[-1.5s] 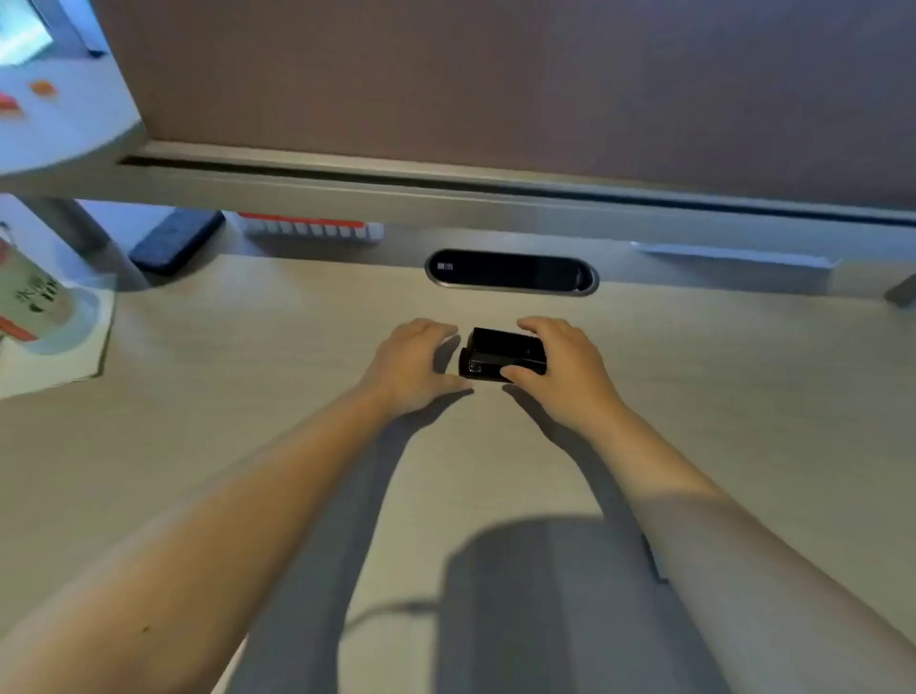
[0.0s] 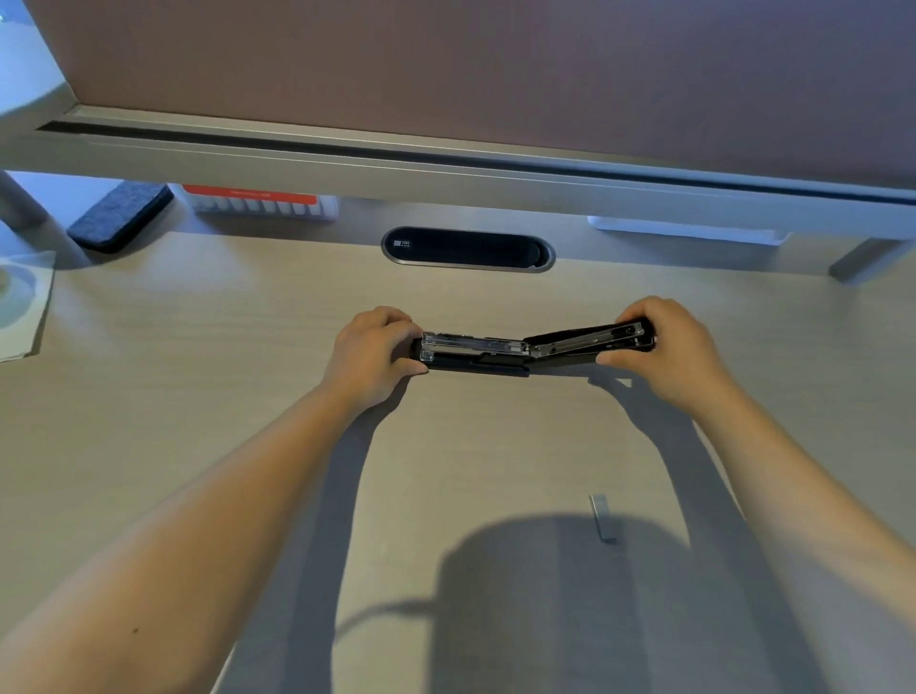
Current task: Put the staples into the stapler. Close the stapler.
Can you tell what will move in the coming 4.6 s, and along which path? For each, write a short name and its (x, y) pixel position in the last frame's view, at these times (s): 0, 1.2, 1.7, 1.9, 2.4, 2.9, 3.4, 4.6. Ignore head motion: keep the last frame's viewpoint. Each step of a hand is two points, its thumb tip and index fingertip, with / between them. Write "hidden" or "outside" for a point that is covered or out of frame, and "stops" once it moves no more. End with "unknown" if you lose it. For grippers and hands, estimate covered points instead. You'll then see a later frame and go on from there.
black stapler: (518, 352) (537, 453) (520, 544) (514, 546) (511, 549) (511, 549) (508, 551) (536, 551)
silver strip of staples: (603, 517) (577, 520) (488, 568) (477, 563) (476, 557) (474, 555) (479, 565) hidden
left hand: (424, 361)/(419, 332) (447, 478)/(434, 439) (433, 555)/(434, 505) (434, 556)/(435, 506) (436, 558)/(438, 505) (436, 556)/(438, 506) (436, 557)/(439, 504) (419, 545)/(417, 498)
right hand: (597, 350)/(610, 323) (572, 513)/(577, 506) (496, 568)/(490, 540) (485, 561)/(477, 528) (484, 558)/(476, 526) (481, 554)/(473, 523) (492, 573)/(501, 556) (615, 566)/(657, 524)

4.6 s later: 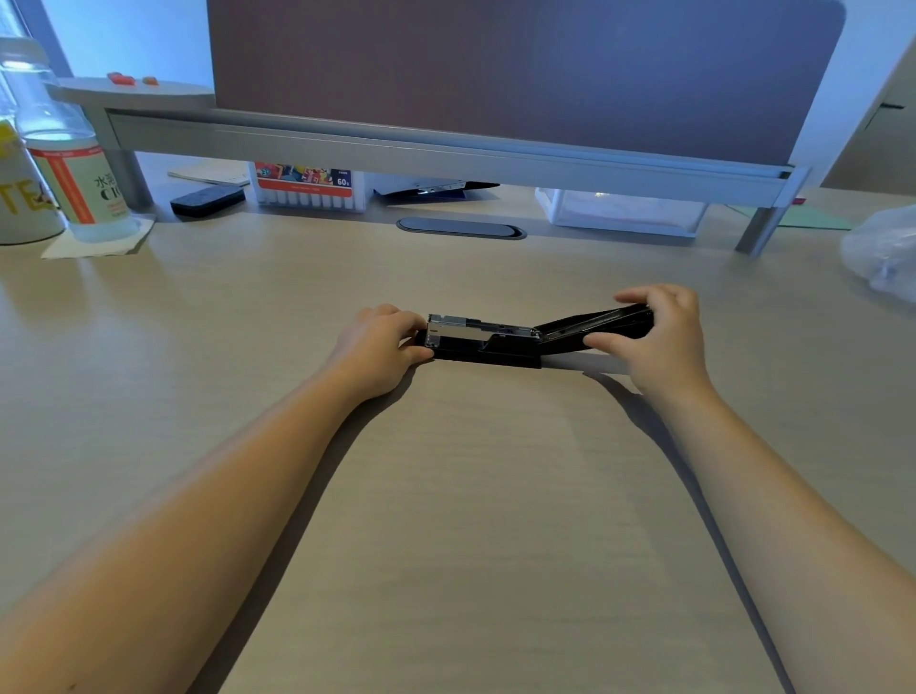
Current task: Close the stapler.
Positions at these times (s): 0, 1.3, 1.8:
black stapler: (524, 342) (482, 329) (482, 335)
left hand: (429, 344)/(427, 324) (437, 277)/(430, 311) (448, 303)/(442, 320)
right hand: (585, 332)/(610, 295) (496, 355)/(506, 312) (499, 353)/(505, 312)

